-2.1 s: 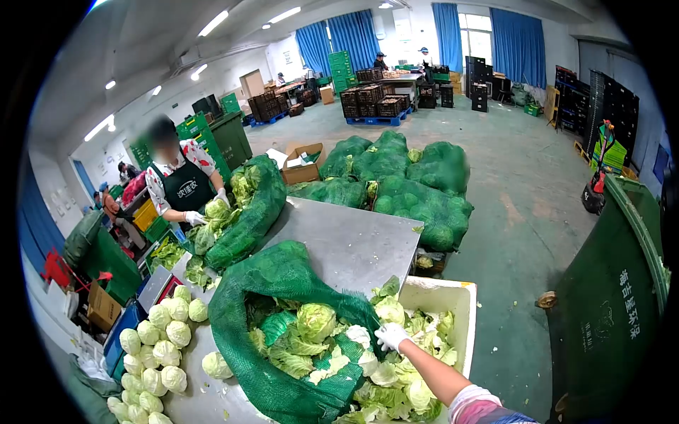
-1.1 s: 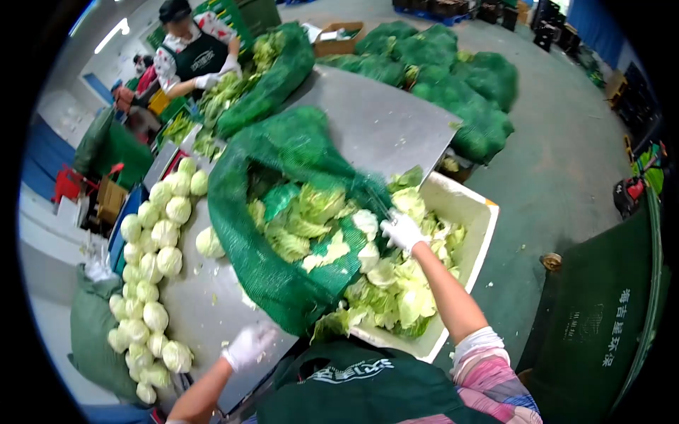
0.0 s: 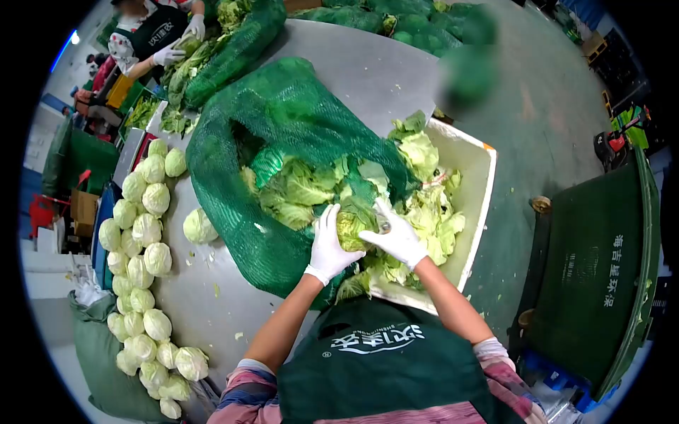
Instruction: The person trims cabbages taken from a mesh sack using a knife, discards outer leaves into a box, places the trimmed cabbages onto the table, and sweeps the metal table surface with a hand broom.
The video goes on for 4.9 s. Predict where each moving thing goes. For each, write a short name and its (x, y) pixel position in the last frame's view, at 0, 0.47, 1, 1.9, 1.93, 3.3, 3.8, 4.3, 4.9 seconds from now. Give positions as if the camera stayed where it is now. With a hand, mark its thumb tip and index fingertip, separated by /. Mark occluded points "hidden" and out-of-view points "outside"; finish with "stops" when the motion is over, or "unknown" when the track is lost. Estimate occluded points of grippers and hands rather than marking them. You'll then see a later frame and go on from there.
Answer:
small pale green cabbage: (353, 226) (347, 236) (350, 235) (354, 234) (353, 236) (354, 235) (344, 233) (353, 240) (365, 238)
knife with wooden handle: (380, 217) (377, 231) (375, 245) (374, 233) (370, 229) (384, 210) (392, 215) (357, 234) (387, 192)
left hand: (360, 251)/(335, 205) (355, 266)/(323, 221) (367, 258)/(327, 219) (369, 259)/(329, 226) (368, 261)/(328, 228) (355, 249)/(333, 222) (341, 247)/(325, 224) (361, 243)/(346, 223) (371, 251)/(353, 223)
right hand: (363, 234)/(381, 200) (404, 225)/(404, 217) (377, 254)/(381, 251) (376, 248)/(380, 240) (374, 249)/(379, 238) (377, 217)/(382, 213) (387, 230)/(395, 222) (365, 244)/(379, 205) (384, 195)/(396, 191)

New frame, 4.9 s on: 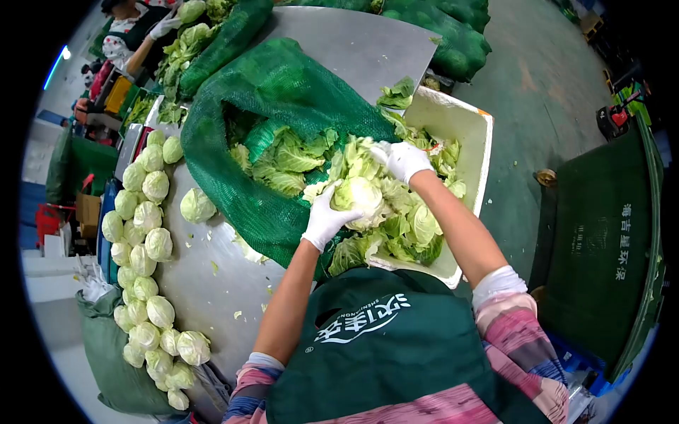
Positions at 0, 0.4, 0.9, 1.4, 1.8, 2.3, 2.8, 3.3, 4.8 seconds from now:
small pale green cabbage: (356, 200) (349, 199) (358, 198) (337, 198) (328, 201) (340, 209) (328, 211) (327, 211) (349, 194)
knife with wooden handle: (376, 152) (357, 180) (388, 164) (370, 186) (385, 178) (365, 177) (345, 180) (358, 180) (372, 179)
left hand: (361, 210)/(342, 185) (353, 200)/(333, 187) (358, 209)/(333, 190) (338, 203)/(317, 188) (341, 207)/(313, 187) (354, 227)/(320, 197) (337, 223)/(308, 200) (336, 226)/(306, 202) (354, 217)/(340, 169)
right hand: (371, 153)/(385, 152) (369, 197)/(383, 169) (386, 172)/(407, 165) (354, 194)/(367, 189) (371, 190)/(387, 181) (353, 181)/(365, 184) (339, 199)/(358, 182) (349, 192)/(364, 175) (365, 186)/(371, 184)

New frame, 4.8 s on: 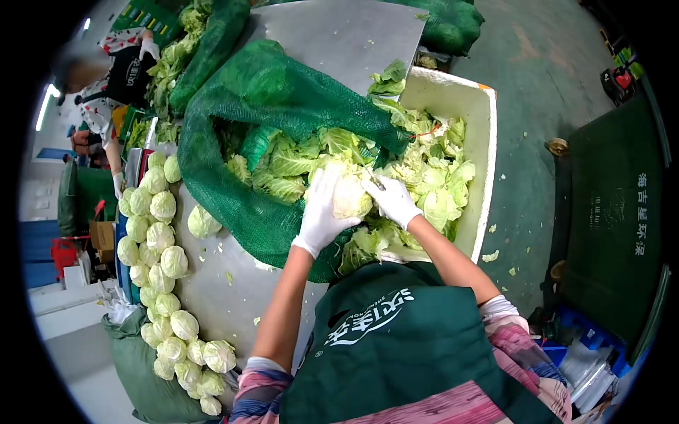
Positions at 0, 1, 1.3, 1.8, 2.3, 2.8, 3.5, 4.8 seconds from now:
small pale green cabbage: (346, 195) (347, 194) (347, 193) (356, 203) (347, 200) (349, 195) (348, 195) (323, 211)
knife with wooden handle: (370, 175) (350, 192) (344, 190) (377, 146) (348, 192) (362, 177) (373, 166) (344, 159)
left hand: (355, 218)/(334, 171) (371, 209)/(344, 175) (371, 207)/(347, 176) (367, 217)/(336, 187) (361, 224)/(329, 178) (369, 215)/(328, 183) (348, 216)/(338, 166) (333, 237)/(302, 193)
right hand: (363, 184)/(371, 179) (360, 206)/(368, 172) (357, 202)/(360, 178) (384, 159)/(381, 149) (354, 208)/(368, 180) (365, 187)/(372, 172) (366, 176)/(370, 174) (339, 182)/(359, 155)

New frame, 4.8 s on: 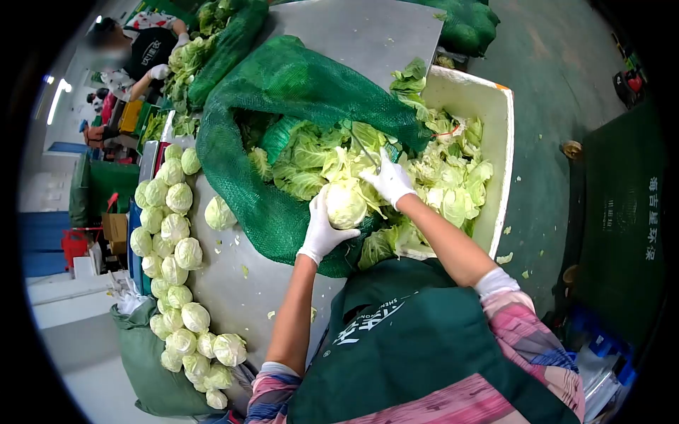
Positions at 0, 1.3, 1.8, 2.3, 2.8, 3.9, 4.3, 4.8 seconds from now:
small pale green cabbage: (345, 204) (335, 197) (336, 200) (354, 193) (358, 204) (356, 195) (361, 200) (354, 202)
knife with wooden handle: (366, 153) (368, 165) (353, 159) (377, 171) (406, 162) (351, 188) (380, 188) (348, 195)
left hand: (354, 230)/(325, 185) (344, 217)/(324, 180) (334, 202)/(330, 191) (312, 199)/(344, 179) (323, 207)/(349, 188) (369, 204)/(345, 179) (372, 214)/(340, 181) (370, 212)/(337, 184)
right hand: (361, 176)/(381, 149) (360, 185)/(361, 171) (341, 184)/(356, 165) (367, 205)/(382, 145) (389, 180)/(401, 150) (364, 203)/(377, 177) (384, 176)/(385, 176) (361, 211)/(373, 179)

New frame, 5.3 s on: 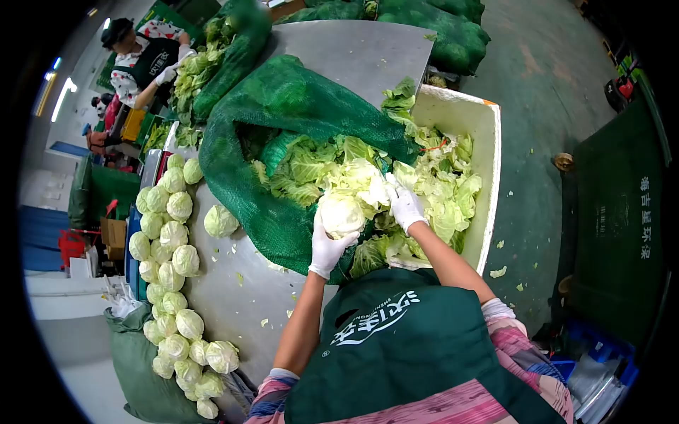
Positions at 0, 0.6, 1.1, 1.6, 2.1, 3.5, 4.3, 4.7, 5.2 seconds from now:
small pale green cabbage: (342, 213) (339, 211) (342, 217) (322, 229) (317, 239) (207, 316) stops
large leafy green cabbage: hidden hidden hidden hidden hidden hidden (300, 132) (327, 166) (320, 191)
knife with wooden handle: (385, 178) (356, 171) (380, 185) (368, 189) (376, 204) (369, 208) (415, 198) (400, 175) (357, 160)
left hand: (357, 234)/(329, 202) (344, 235)/(324, 198) (333, 215)/(328, 200) (286, 226)/(320, 205) (284, 232)/(311, 213) (267, 142)/(269, 136) (287, 94)/(288, 93) (317, 148)/(317, 141) (340, 181)/(318, 168)
right hand: (387, 187)/(391, 188) (357, 187)/(351, 185) (361, 197)/(365, 199) (353, 205)/(352, 186) (369, 211)/(375, 201) (371, 223)/(373, 220) (414, 212)/(418, 208) (395, 192)/(399, 187) (348, 188)/(370, 163)

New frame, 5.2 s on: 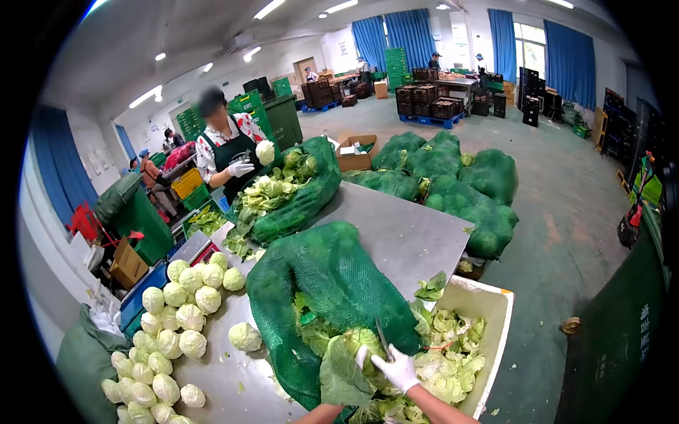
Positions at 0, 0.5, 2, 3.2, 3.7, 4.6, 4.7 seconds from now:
large leafy green cabbage: (352, 360) (354, 372) (376, 369) (377, 368) (364, 377) (353, 376) (347, 376)
knife with wooden handle: (384, 341) (440, 303) (405, 368) (399, 357) (382, 358) (415, 350) (419, 357)
left hand: (371, 357)/(356, 343) (368, 372)/(368, 371) (384, 385)/(356, 349) (385, 382)/(360, 349) (362, 379)/(345, 366) (340, 377)/(334, 371) (337, 376)/(337, 372)
right hand: (372, 361)/(393, 345) (437, 313)/(456, 299) (411, 383)/(415, 374) (406, 366)/(409, 363) (386, 375)/(388, 370) (412, 363)/(416, 356) (412, 367)/(421, 358)

